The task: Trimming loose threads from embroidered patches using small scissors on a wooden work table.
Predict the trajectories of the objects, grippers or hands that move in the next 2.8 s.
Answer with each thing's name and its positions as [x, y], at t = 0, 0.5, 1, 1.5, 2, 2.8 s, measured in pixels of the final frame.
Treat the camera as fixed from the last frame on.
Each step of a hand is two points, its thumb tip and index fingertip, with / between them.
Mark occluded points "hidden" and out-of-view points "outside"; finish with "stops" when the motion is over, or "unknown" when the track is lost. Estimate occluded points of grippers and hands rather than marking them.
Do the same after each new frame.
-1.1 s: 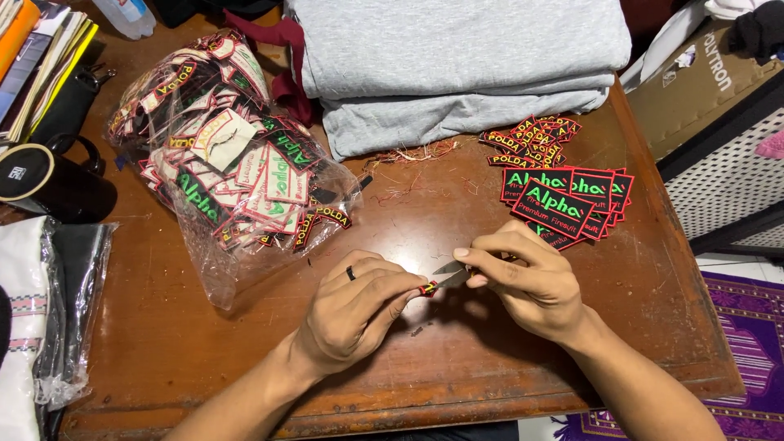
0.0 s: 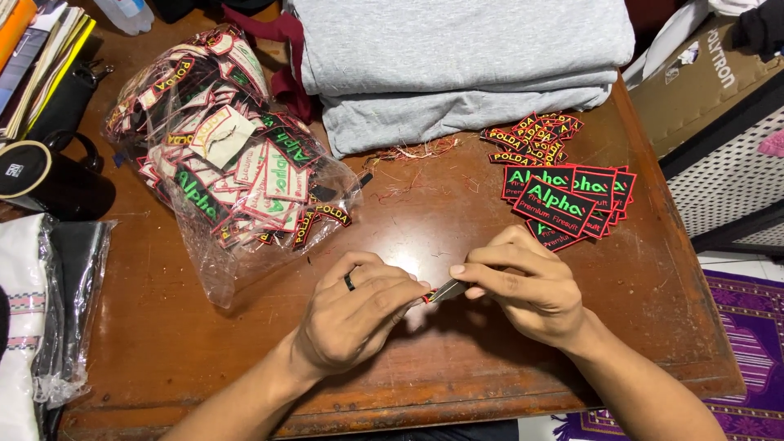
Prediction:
right hand: [468, 288]/[455, 273] [471, 284]/[460, 271] [484, 273]/[472, 263] [480, 275]/[465, 266] [477, 279]/[460, 268] [473, 280]/[463, 265]

